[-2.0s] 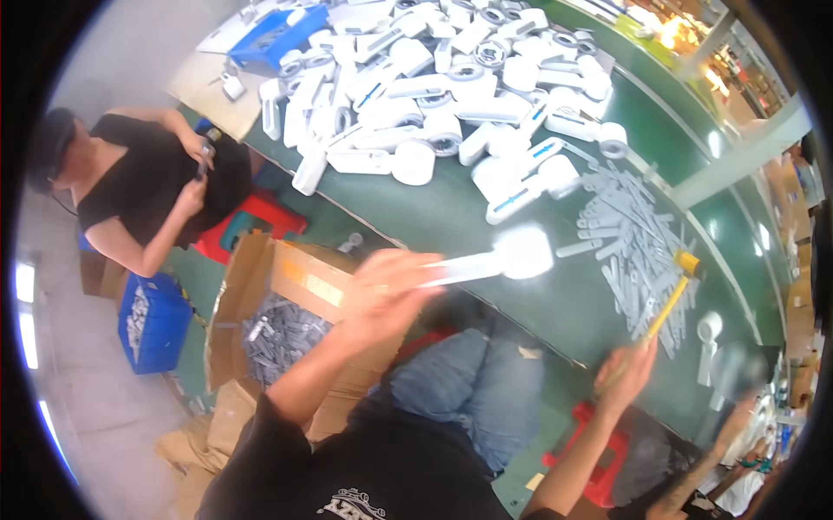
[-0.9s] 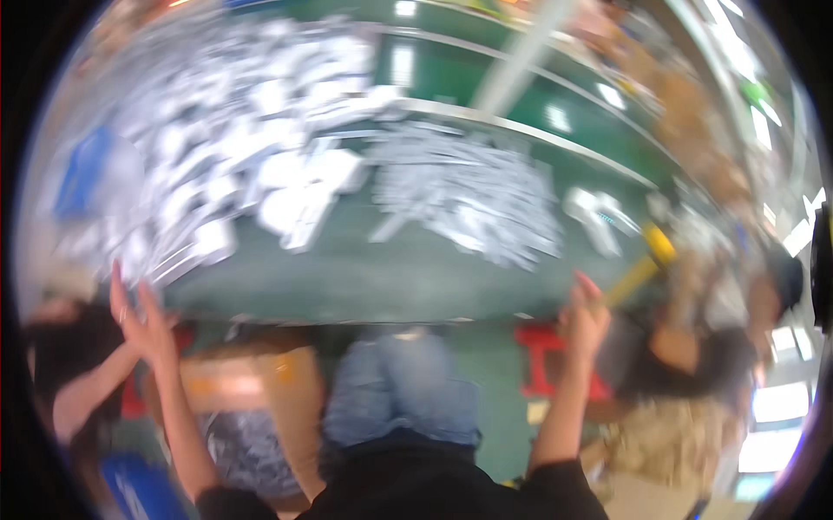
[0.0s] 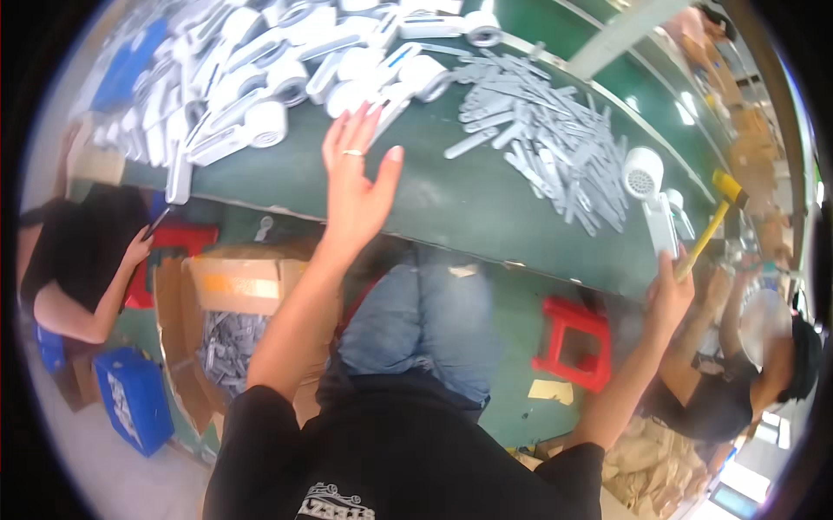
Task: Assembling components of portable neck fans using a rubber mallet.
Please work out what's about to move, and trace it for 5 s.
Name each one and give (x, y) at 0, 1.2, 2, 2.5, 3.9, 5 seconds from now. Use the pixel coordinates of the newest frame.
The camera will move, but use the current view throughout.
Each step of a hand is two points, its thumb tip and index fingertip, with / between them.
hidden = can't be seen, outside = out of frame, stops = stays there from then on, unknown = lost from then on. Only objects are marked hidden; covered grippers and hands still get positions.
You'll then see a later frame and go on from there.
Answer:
yellow rubber mallet: (711, 226) (558, 176) (569, 189) (581, 192) (492, 169) (626, 212)
white portable fan: (652, 198) (458, 207) (445, 200) (443, 196) (417, 198) (463, 210)
left hand: (392, 156)/(377, 113) (443, 220)/(449, 178) (477, 226)/(497, 209) (479, 225)/(479, 217) (467, 224)/(477, 215) (468, 143)/(465, 135)
right hand: (661, 249)/(669, 242) (515, 226)/(519, 200) (517, 228)/(518, 220) (519, 225)/(519, 210) (495, 227)/(497, 212) (571, 229)/(567, 218)

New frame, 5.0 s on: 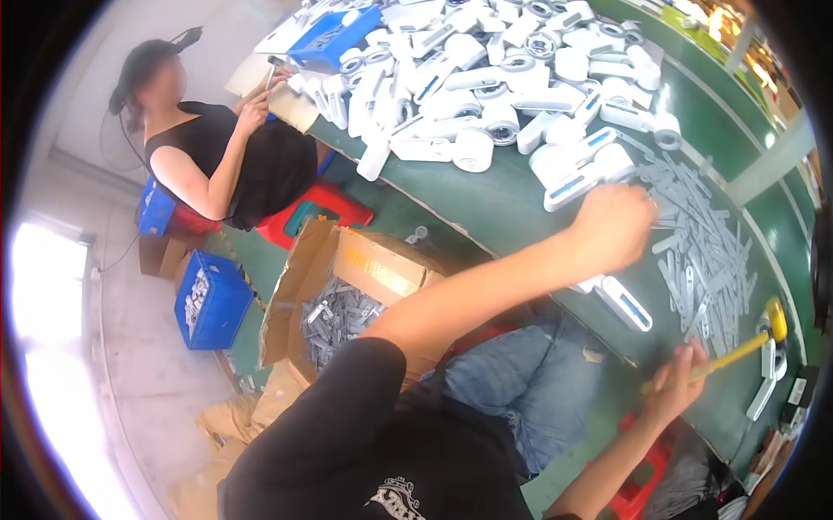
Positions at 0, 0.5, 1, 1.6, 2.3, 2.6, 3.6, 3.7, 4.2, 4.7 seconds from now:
yellow rubber mallet: (738, 351) (731, 339) (708, 290) (661, 258) (714, 278) (755, 310) (695, 271) (733, 302) (735, 326) (736, 321)
white portable fan: (614, 296) (614, 296) (610, 293) (614, 294) (603, 293) (611, 299) (613, 291) (619, 296) (589, 268) (614, 288)
gray plastic cover strip: hidden (634, 314) (630, 308) (625, 301) (627, 302) (670, 303) (633, 299) (658, 299) (680, 317) (655, 316)
left hand: (639, 238)/(639, 229) (641, 333)/(636, 324) (606, 304)/(627, 269) (605, 298)/(616, 280) (604, 306)/(627, 258) (595, 309)/(627, 264) (605, 301)/(639, 256) (605, 306)/(640, 270) (636, 330)/(647, 316) (610, 303)/(646, 264)
right hand: (689, 351)/(691, 339) (650, 354)/(653, 344) (652, 331)/(653, 320) (639, 316)/(638, 312) (653, 315)/(651, 312) (688, 327)/(684, 322) (656, 319)/(654, 315) (675, 322)/(672, 316) (691, 333)/(685, 324) (675, 337)/(670, 332)

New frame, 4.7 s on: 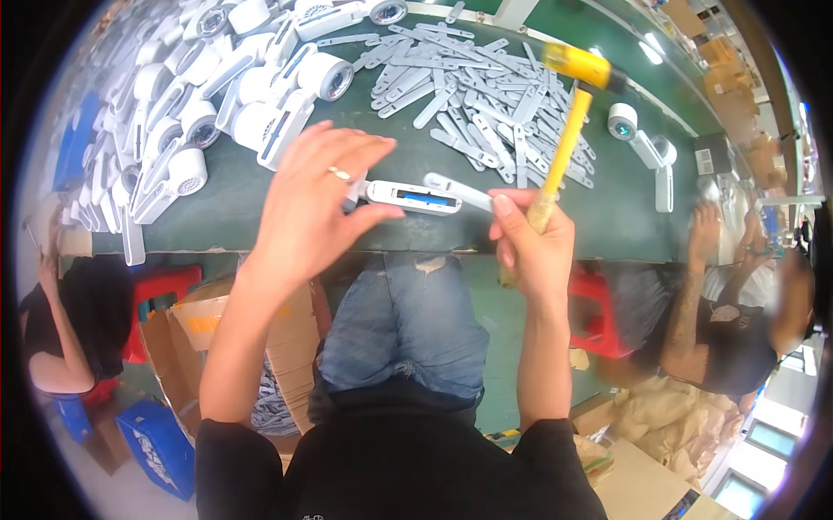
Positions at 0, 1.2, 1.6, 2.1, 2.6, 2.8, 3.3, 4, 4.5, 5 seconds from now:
yellow rubber mallet: (569, 136) (464, 132) (476, 140) (491, 139) (506, 150) (516, 179) (461, 156) (510, 262) (503, 265) (523, 248)
white portable fan: (391, 195) (395, 197) (413, 197) (408, 195) (405, 193) (410, 203) (407, 203) (409, 204) (409, 204) (436, 168)
gray plastic cover strip: (459, 191) (411, 195) (429, 197) (429, 195) (424, 194) (428, 204) (423, 204) (436, 209) (437, 208) (413, 190)
left hand: (392, 214)/(399, 151) (391, 210)/(390, 185) (409, 211)/(420, 196) (401, 208)/(414, 193) (396, 209)/(405, 194) (402, 216)/(408, 202) (409, 221)/(417, 209) (419, 220)/(429, 207) (416, 217)/(429, 203) (386, 214)/(418, 201)
right hand: (498, 196)/(491, 194) (437, 196)/(433, 200) (446, 206)/(443, 196) (433, 210)/(441, 187) (429, 209)/(437, 187) (434, 210)/(440, 190) (438, 219)/(440, 204) (512, 333)/(513, 286) (491, 329)/(500, 281) (518, 323)/(516, 276)

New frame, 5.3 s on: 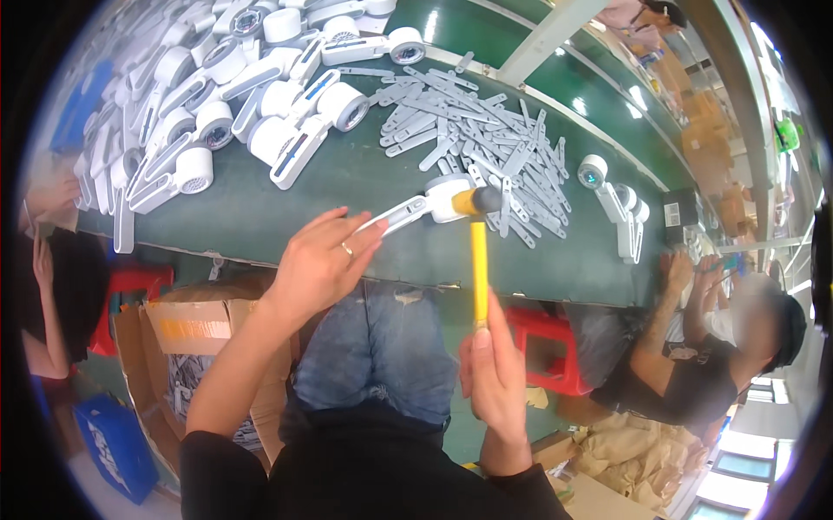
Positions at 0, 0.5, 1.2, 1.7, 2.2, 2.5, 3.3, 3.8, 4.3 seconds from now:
yellow rubber mallet: (479, 257) (445, 245) (448, 249) (521, 262) (421, 253) (432, 268) (511, 194) (520, 195) (528, 193)
white portable fan: (419, 208) (415, 208) (419, 209) (418, 208) (414, 212) (408, 215) (120, 242) (74, 204) (74, 192)
gray plastic cover strip: (397, 216) (396, 215) (402, 215) (395, 215) (380, 223) (380, 224) (117, 274) (77, 215) (79, 194)
left hand: (373, 247)/(385, 224) (371, 245)/(385, 225) (369, 243)/(382, 223) (368, 243)/(380, 223) (371, 242)/(350, 171) (377, 239)/(335, 155) (125, 306)/(109, 292) (83, 218)/(77, 222) (80, 212)/(73, 209)
right hand: (479, 335)/(485, 290) (458, 322)/(465, 278) (454, 322)/(472, 276) (470, 339)/(497, 284) (440, 338)/(450, 285) (441, 336)/(450, 283) (480, 244)/(488, 214) (492, 244)/(496, 220) (500, 237)/(505, 214)

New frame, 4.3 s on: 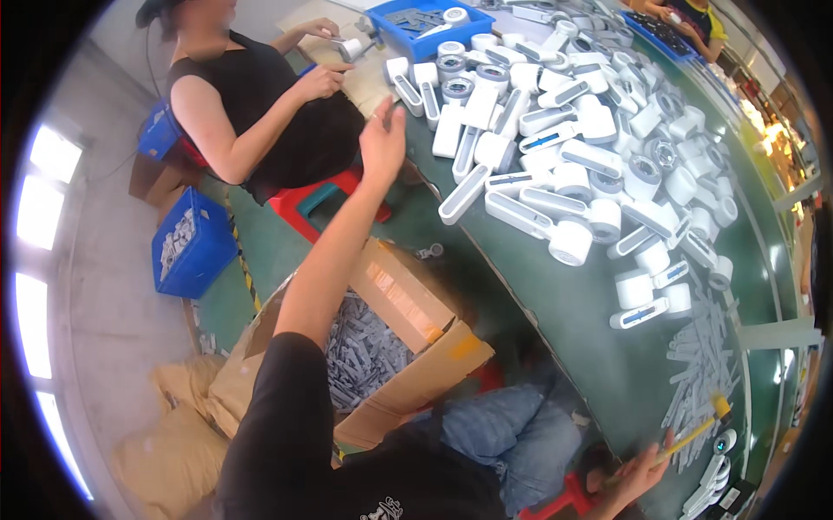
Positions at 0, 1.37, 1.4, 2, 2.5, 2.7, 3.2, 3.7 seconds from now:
yellow rubber mallet: (691, 435) (690, 441) (690, 440) (698, 519) (715, 502) (725, 464) (733, 465) (709, 437)
white portable fan: (718, 456) (718, 456) (718, 456) (718, 456) (718, 456) (718, 456) (724, 458) (672, 409)
left hand: (399, 109)/(388, 96) (500, 338)/(508, 321) (506, 348)/(515, 331) (559, 422)/(583, 424) (615, 378)/(649, 364) (610, 374)/(641, 362) (628, 399)/(655, 385) (619, 372)/(654, 348)
right hand: (656, 449)/(669, 435) (659, 442)/(672, 426) (661, 447)/(674, 432) (673, 515)/(684, 505) (687, 512)/(697, 508) (702, 488)/(711, 481) (709, 482)/(719, 482) (660, 451)/(670, 441)

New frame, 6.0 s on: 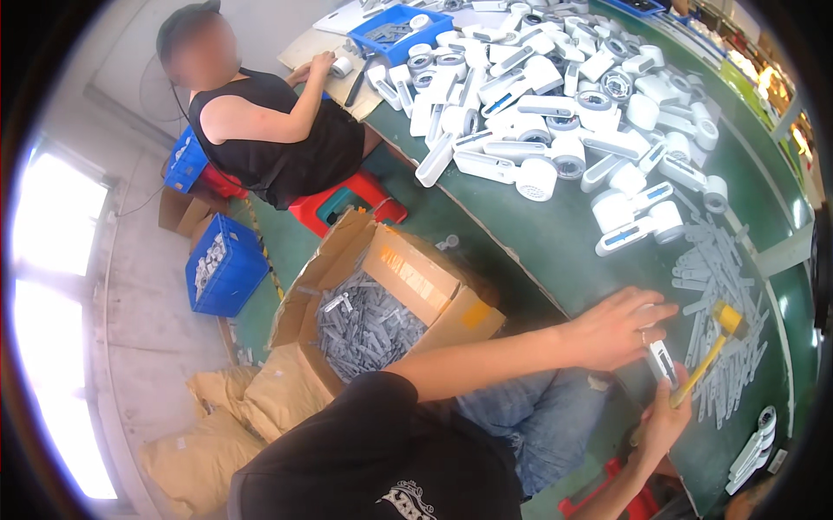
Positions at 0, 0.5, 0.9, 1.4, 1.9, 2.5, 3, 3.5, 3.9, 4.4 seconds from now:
yellow rubber mallet: (705, 360) (707, 360) (707, 363) (693, 350) (689, 347) (699, 399) (702, 356) stops
white portable fan: (657, 350) (652, 347) (653, 347) (649, 340) (626, 323) (667, 345) (649, 342) stops
left hand: (639, 357)/(664, 332) (631, 346)/(655, 308) (634, 347)/(659, 307) (623, 341)/(651, 296) (595, 306)/(624, 269) (638, 347)/(657, 307) (633, 345)/(656, 301) stops
right hand: (664, 381)/(673, 368) (658, 384)/(671, 370) (662, 386)/(679, 369) (647, 378)/(663, 357) (666, 381)/(685, 359) (670, 412)/(690, 394) (662, 384)/(676, 364) stops

